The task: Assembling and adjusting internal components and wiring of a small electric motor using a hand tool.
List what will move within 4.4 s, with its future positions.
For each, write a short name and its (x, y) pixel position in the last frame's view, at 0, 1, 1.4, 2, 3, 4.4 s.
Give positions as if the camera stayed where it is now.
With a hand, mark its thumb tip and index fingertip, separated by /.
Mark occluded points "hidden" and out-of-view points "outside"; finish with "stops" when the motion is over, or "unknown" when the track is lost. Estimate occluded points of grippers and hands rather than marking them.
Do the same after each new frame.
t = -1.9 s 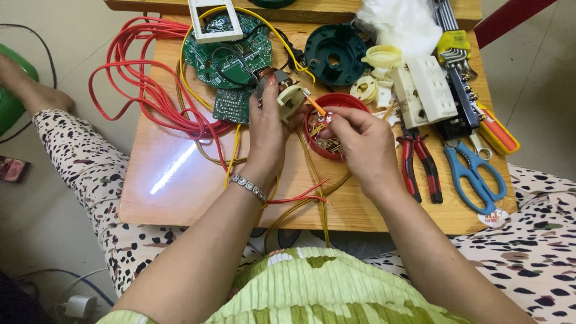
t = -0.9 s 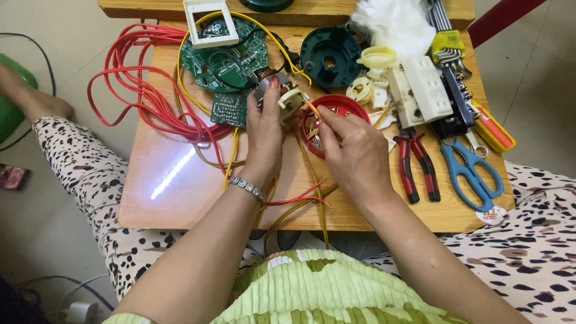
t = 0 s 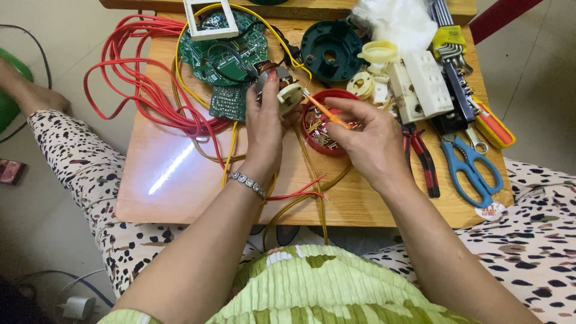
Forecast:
small metal electric motor: (275, 81) (277, 82) (276, 82) (276, 80) (273, 82) (298, 87)
cream plastic motor end cap: (290, 97) (292, 99) (292, 99) (293, 97) (289, 97) (322, 104)
small orange screwdriver: (329, 115) (330, 117) (329, 118) (322, 115) (328, 113) (353, 119)
left hand: (275, 71)/(263, 79) (275, 72)/(259, 84) (276, 69)/(259, 81) (277, 71)/(260, 82) (272, 70)/(259, 84) (320, 93)/(294, 79)
right hand: (331, 131)/(327, 103) (344, 116)/(332, 110) (344, 118)/(332, 109) (337, 122)/(331, 105) (333, 124)/(329, 109) (353, 136)/(358, 115)

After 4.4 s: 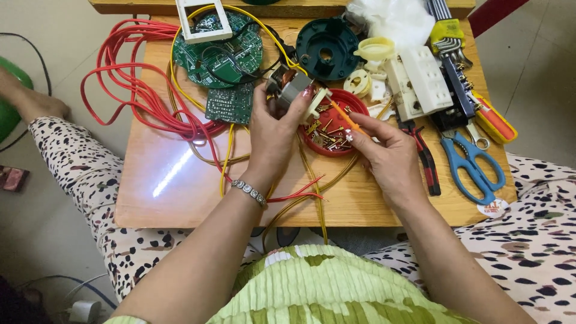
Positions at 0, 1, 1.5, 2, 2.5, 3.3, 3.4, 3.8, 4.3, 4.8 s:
small metal electric motor: (290, 88) (288, 93) (286, 94) (285, 94) (284, 93) (279, 96) (282, 97) (278, 95) (279, 95) (267, 92)
cream plastic motor end cap: (315, 104) (312, 108) (309, 110) (309, 108) (308, 108) (304, 107) (306, 108) (303, 106) (303, 107) (293, 100)
left hand: (311, 93)/(286, 80) (308, 90)/(278, 69) (304, 91)/(275, 74) (302, 91)/(272, 74) (302, 90)/(272, 74) (300, 92)/(267, 77) (304, 95)/(268, 78) (301, 91)/(266, 79) (304, 92)/(267, 78) (286, 80)/(262, 79)
right hand: (347, 135)/(352, 113) (361, 129)/(359, 115) (361, 130)/(359, 119) (356, 131)/(358, 113) (366, 121)/(359, 115) (354, 125)/(360, 107) (349, 131)/(355, 114) (350, 122)/(352, 111) (350, 121)/(348, 108) (347, 118)/(347, 106)

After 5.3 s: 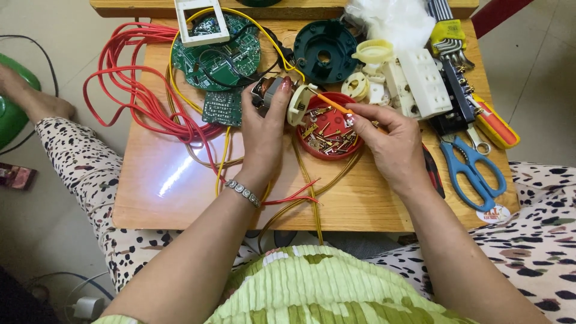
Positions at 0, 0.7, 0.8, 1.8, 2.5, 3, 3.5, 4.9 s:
small orange screwdriver: (343, 110) (342, 109) (342, 109) (342, 112) (348, 114) (347, 113) (331, 121) (327, 129)
left hand: (292, 84)/(268, 81) (293, 84)/(268, 79) (293, 84)/(268, 79) (295, 89)/(267, 79) (297, 89)/(268, 78) (294, 89)/(264, 79) (280, 85)/(250, 75) (277, 82)/(251, 76)
right hand: (347, 121)/(347, 108) (350, 120)/(349, 109) (350, 120)/(348, 108) (356, 118)/(349, 113) (348, 124)/(350, 107) (352, 124)/(354, 108) (345, 129)/(343, 120) (340, 124)/(337, 134)

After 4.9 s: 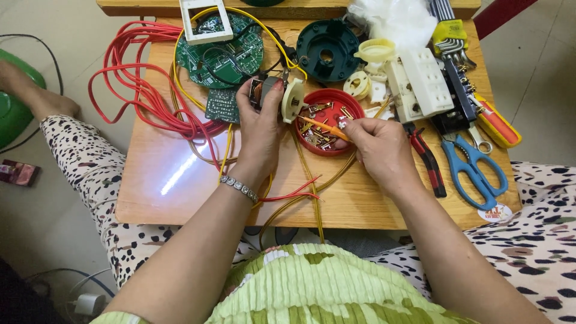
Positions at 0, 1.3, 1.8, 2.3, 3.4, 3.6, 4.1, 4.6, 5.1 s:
small metal electric motor: (267, 95) (275, 88) stops
cream plastic motor end cap: (292, 100) (300, 99) (301, 101) (301, 101) (302, 102) (302, 101) (305, 101) (308, 101) (310, 101)
small orange screwdriver: (330, 129) (331, 125) (332, 127) (334, 128) (343, 128) (338, 126) (343, 125) stops
left hand: (281, 82)/(255, 75) (289, 79)/(263, 71) (293, 81)/(264, 69) stops
right hand: (343, 124)/(340, 134) (343, 125)/(335, 123) (347, 131)/(337, 128) (349, 134)/(335, 127) (342, 139)/(344, 113) (349, 132)/(343, 114) (345, 135)/(344, 114) stops

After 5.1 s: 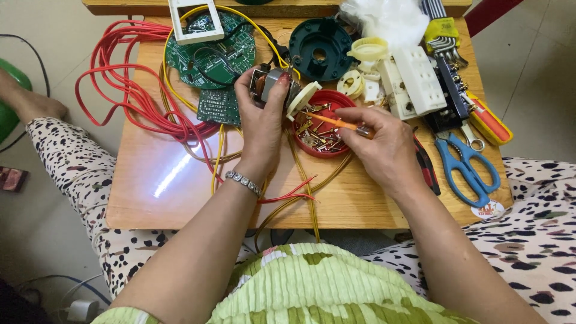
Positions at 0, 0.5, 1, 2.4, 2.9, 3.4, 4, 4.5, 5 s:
cream plastic motor end cap: (303, 99) (303, 99) (302, 98) (301, 95) (300, 96) (301, 98) (299, 131) stops
small orange screwdriver: (337, 122) (336, 121) (339, 119) (336, 122) (334, 127) (335, 126) (340, 126) (345, 120) (324, 124)
right hand: (339, 132)/(337, 112) (339, 132)/(337, 112) (345, 129)/(340, 111) (335, 131)/(337, 115) (329, 136)/(330, 121) (333, 136)/(332, 119) (335, 134)/(332, 116) (347, 131)/(347, 122) (315, 132)/(332, 140)

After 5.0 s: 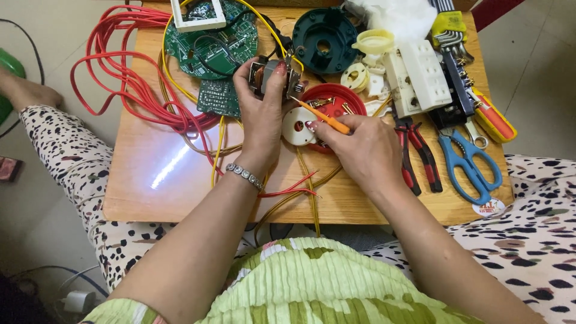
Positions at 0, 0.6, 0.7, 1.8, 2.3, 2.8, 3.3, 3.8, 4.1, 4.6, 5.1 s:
cream plastic motor end cap: (300, 126) (328, 112) (328, 110) (330, 108) (330, 108) (330, 108) (330, 108) (330, 108) (330, 108) (333, 106) (384, 76)
small orange screwdriver: (326, 119) (357, 94) (357, 96) (320, 102) (317, 105) (316, 105) (315, 104) (312, 103) (348, 98) (354, 101) (392, 81)
left hand: (281, 72)/(259, 57) (265, 68)/(245, 59) (261, 66)/(248, 59) (256, 62)/(265, 64) (268, 63)/(261, 57) (276, 67)/(258, 59) (274, 64)/(261, 56) (276, 65)/(262, 56) (272, 65)/(260, 58) (278, 67)/(265, 59) (280, 66)/(266, 57)
right hand: (316, 127)/(333, 135) (348, 115)/(347, 123) (352, 114)/(351, 117) (330, 120)/(322, 103) (327, 120)/(321, 108) (328, 120)/(319, 110) (331, 116)/(317, 116) (324, 115)/(309, 113) (348, 115)/(352, 106) (322, 122)/(347, 99) (371, 89)/(406, 69)

